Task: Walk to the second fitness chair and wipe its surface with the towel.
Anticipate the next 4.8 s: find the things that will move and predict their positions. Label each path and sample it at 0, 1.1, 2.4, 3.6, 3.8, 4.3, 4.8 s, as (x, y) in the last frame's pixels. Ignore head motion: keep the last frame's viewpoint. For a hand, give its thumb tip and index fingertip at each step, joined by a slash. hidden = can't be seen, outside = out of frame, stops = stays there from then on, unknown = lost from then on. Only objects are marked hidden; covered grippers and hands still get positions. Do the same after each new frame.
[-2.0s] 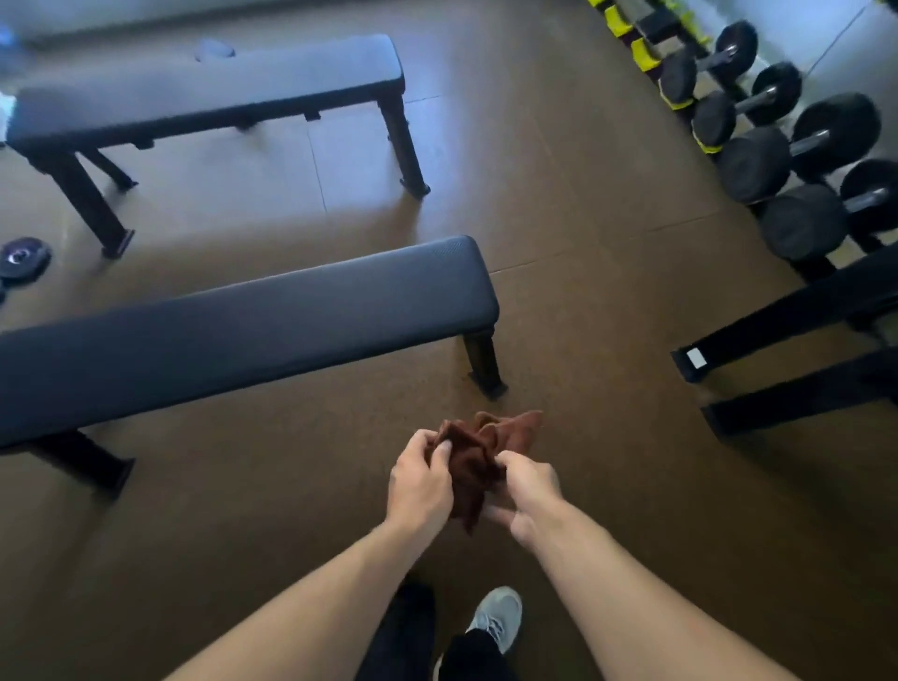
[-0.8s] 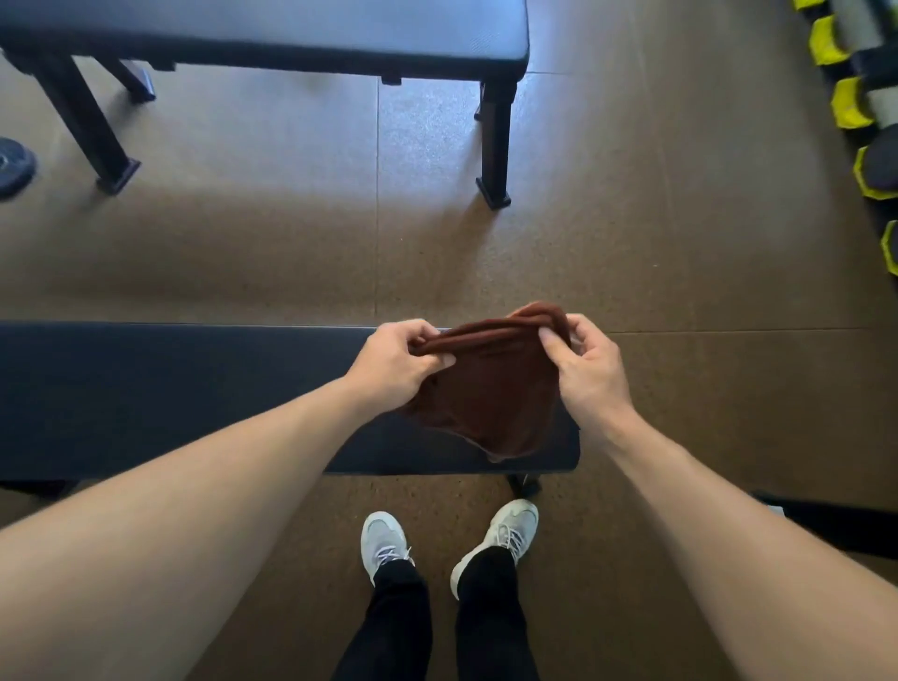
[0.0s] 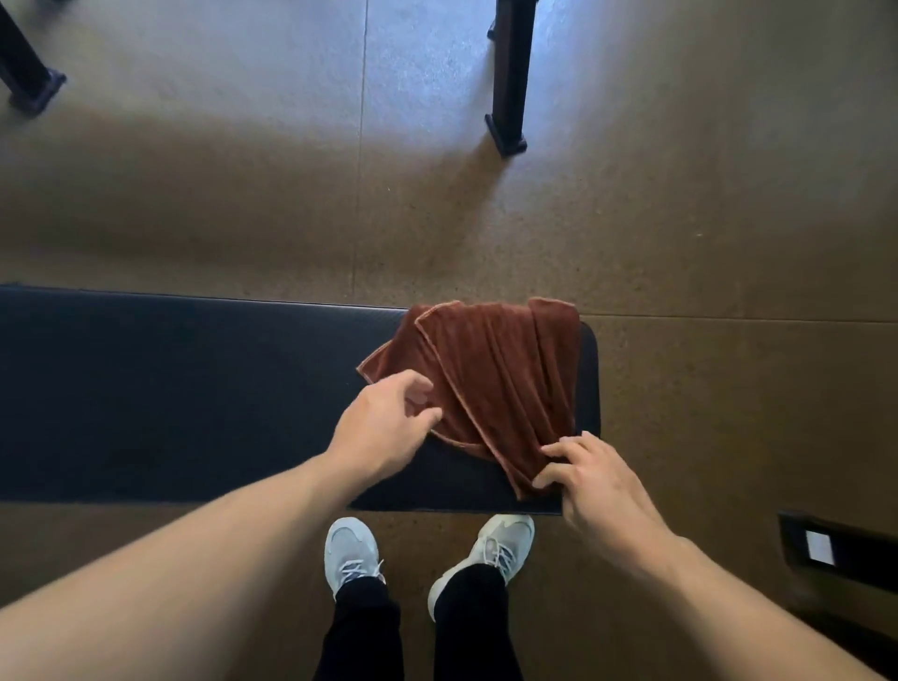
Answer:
brown towel: (487, 379) (507, 356) (263, 350) (541, 434) (513, 439) (331, 423) (128, 411)
left hand: (441, 406)/(436, 388) (486, 308)/(470, 311) (234, 313)/(251, 288) (520, 505)/(529, 439) (477, 511)/(489, 452) (268, 500)/(301, 451) (86, 507)/(101, 443)
right hand: (565, 486)/(533, 479) (508, 310)/(518, 308) (267, 309)/(289, 285) (545, 490)/(571, 448) (505, 512)/(539, 454) (326, 494)/(342, 428) (135, 499)/(131, 421)

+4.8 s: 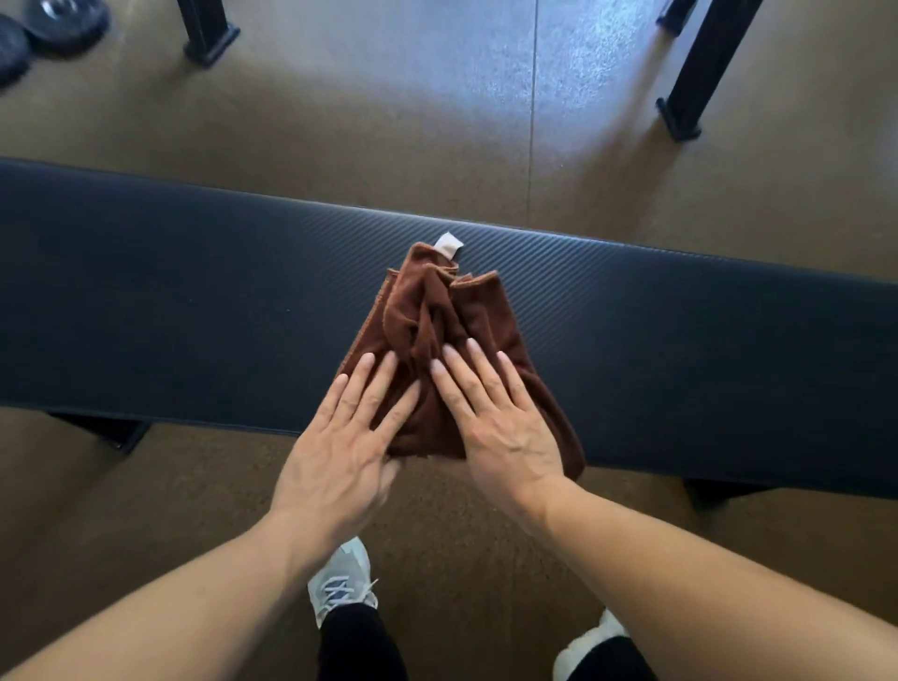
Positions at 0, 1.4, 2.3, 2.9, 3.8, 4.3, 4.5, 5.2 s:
brown towel: (439, 348) (895, 373) (639, 374) (337, 333) (448, 362) outside outside (159, 334)
left hand: (405, 452)/(412, 381) outside (594, 464)/(581, 407) (282, 440)/(272, 380) (423, 452)/(417, 386) outside outside (166, 426)/(178, 372)
right hand: (433, 450)/(442, 360) outside (616, 458)/(615, 396) (312, 424)/(309, 362) (461, 451)/(446, 380) (10, 402)/outside outside (228, 414)/(186, 345)

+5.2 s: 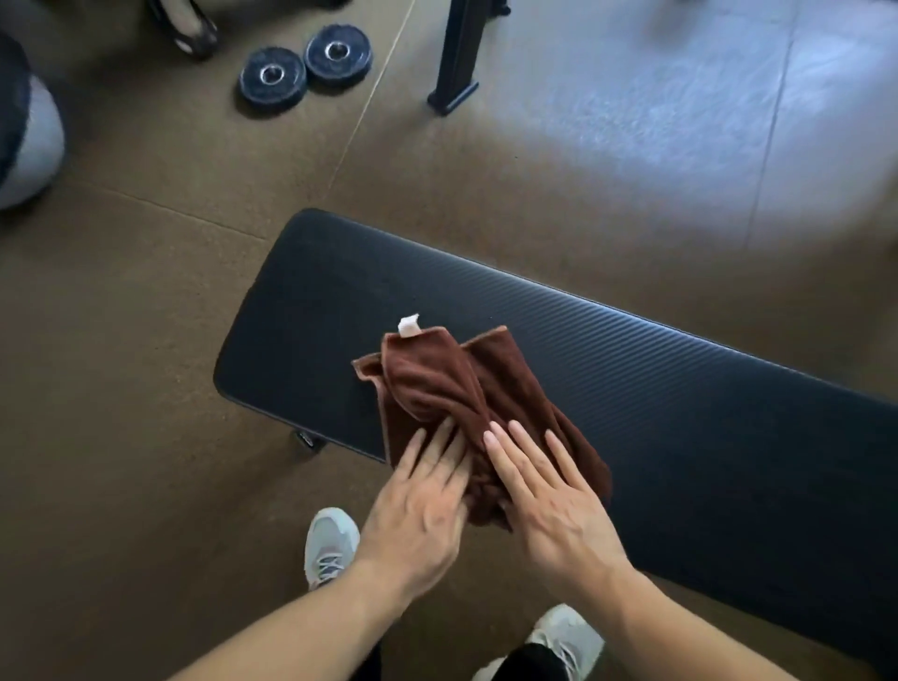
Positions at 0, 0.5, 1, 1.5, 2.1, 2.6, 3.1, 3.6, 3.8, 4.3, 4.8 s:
brown towel: (463, 407) (635, 375) (333, 263) (315, 265) (495, 288) (748, 372) (443, 294) (251, 296) (278, 318) (485, 370) outside
left hand: (465, 500)/(470, 445) (614, 380)/(629, 331) (309, 255)/(317, 209) (265, 328)/(270, 280) (491, 313)/(483, 263) (731, 379)/(738, 328) (420, 338)/(417, 286) (250, 359)/(225, 322) (275, 387)/(233, 345) (510, 454)/(475, 401) outside/(883, 391)
right hand: (512, 500)/(497, 431) (634, 390)/(660, 337) (333, 257)/(348, 210) (290, 308)/(288, 256) (519, 299)/(511, 260) (762, 383)/(761, 347) (444, 329)/(441, 279) (239, 329)/(218, 296) (252, 356)/(226, 318) (531, 428)/(505, 381) outside

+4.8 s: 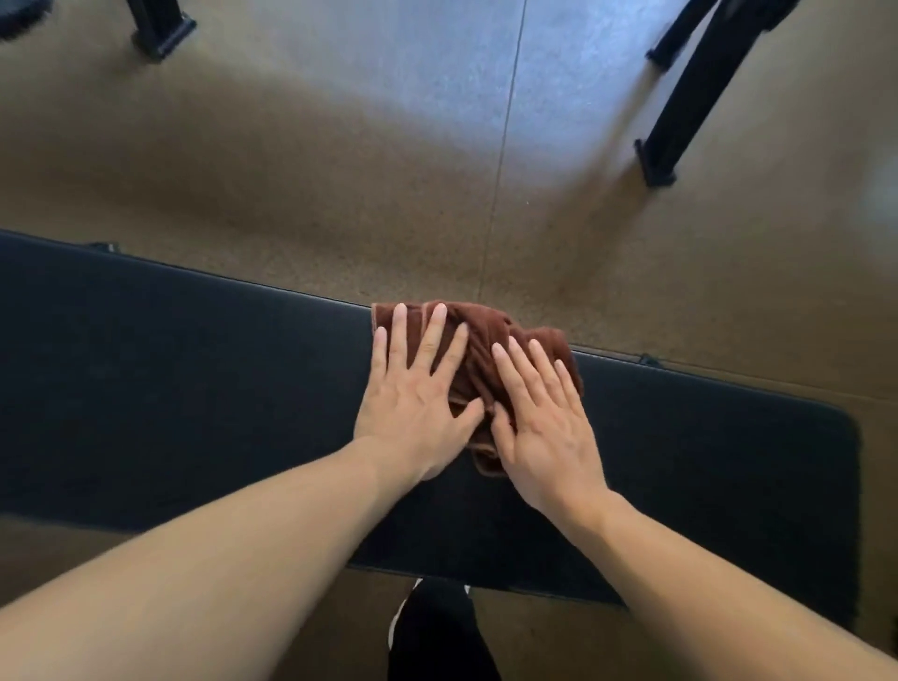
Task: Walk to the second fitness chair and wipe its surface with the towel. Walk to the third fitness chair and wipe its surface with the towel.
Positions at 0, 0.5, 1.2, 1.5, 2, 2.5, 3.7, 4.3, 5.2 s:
brown towel: (477, 376) (330, 386) outside outside (458, 482) (793, 474) (152, 288) (464, 363) outside
left hand: (481, 395)/(461, 320) (280, 468)/(285, 404) outside (19, 571)/outside (434, 654)/(454, 541) (788, 561)/(805, 489) (103, 363)/(64, 306) (477, 495)/(453, 414) outside
right hand: (501, 403)/(503, 347) (315, 478)/(314, 410) outside (44, 516)/outside (505, 588)/(487, 517) (799, 544)/(810, 479) (147, 305)/(103, 255) (517, 383)/(491, 327) outside

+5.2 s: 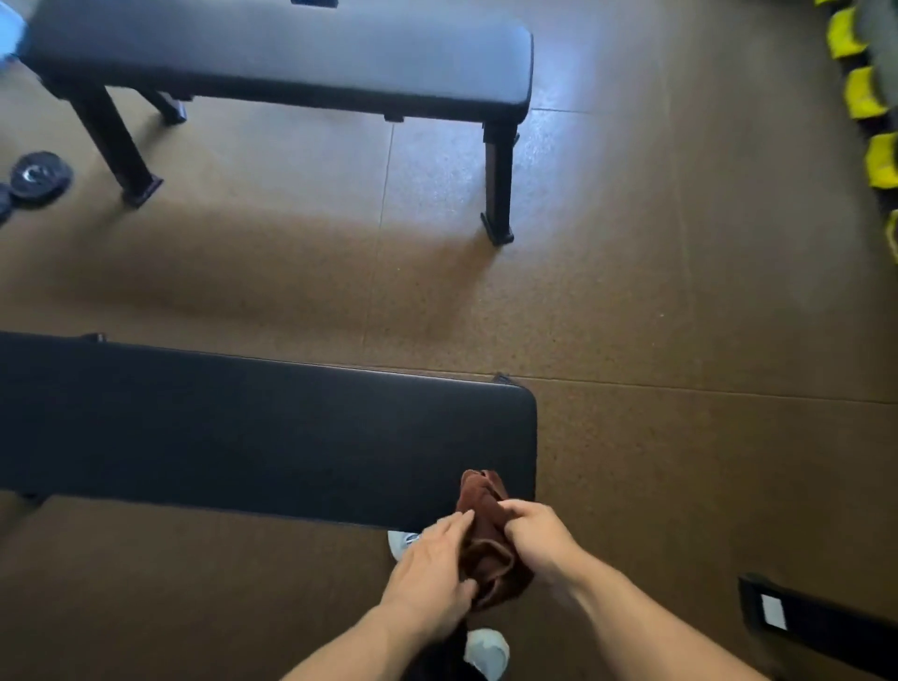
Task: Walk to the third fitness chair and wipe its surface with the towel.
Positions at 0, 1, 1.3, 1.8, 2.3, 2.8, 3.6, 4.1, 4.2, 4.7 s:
brown towel: (488, 545) (763, 151) (785, 115) (647, 26) outside outside (472, 74) (413, 55) (413, 55) (484, 69)
left hand: (476, 578)/(473, 504) (718, 109)/(721, 157) (807, 81)/(764, 111) (613, 24)/(606, 31) outside outside (467, 83)/(453, 65) (420, 78)/(395, 68) (427, 79)/(399, 69) (519, 102)/(481, 86)
right hand: (506, 533)/(479, 529) (821, 139)/(787, 112) (858, 45)/(827, 57) outside/(692, 3) outside outside (476, 79)/(483, 63) (414, 67)/(395, 53) (418, 67)/(396, 55) (501, 92)/(476, 87)

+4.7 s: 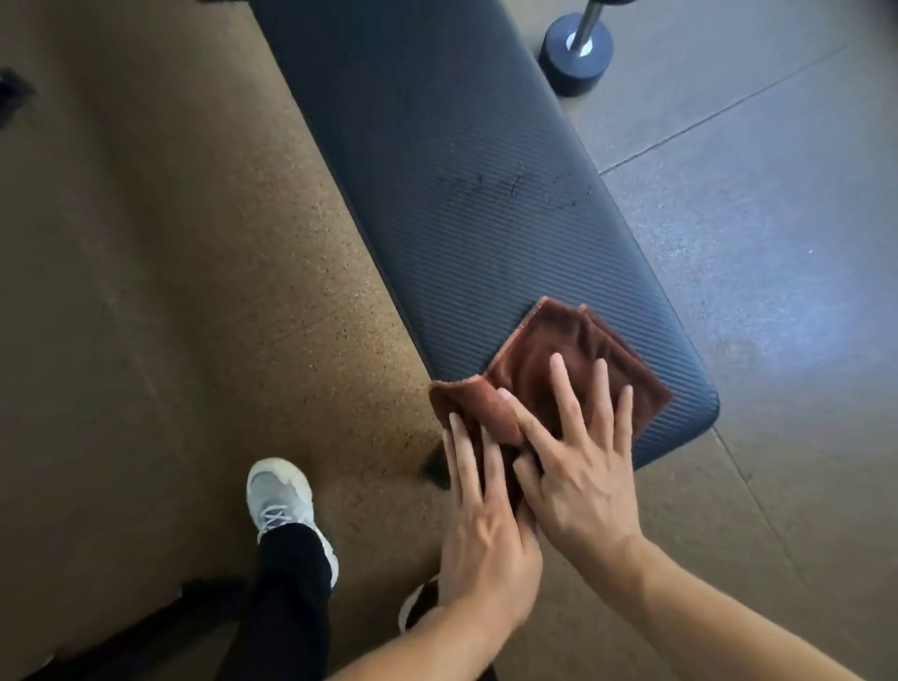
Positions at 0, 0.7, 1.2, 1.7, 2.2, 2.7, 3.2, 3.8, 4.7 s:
brown towel: (550, 386) (395, 182) (341, 72) (440, 227) (519, 415) (351, 112) outside outside outside
left hand: (522, 497)/(481, 420) (383, 271)/(341, 204) (262, 159)/(272, 76) (336, 323)/(380, 256) (401, 551)/(457, 461) (304, 256)/(289, 147) (200, 37)/outside (216, 28)/outside (282, 71)/outside
right hand: (519, 451)/(507, 388) (337, 234)/(350, 177) (291, 119)/(294, 30) (380, 291)/(381, 218) (465, 481)/(471, 400) (335, 180)/(306, 122) outside (248, 15)/outside (282, 13)/outside

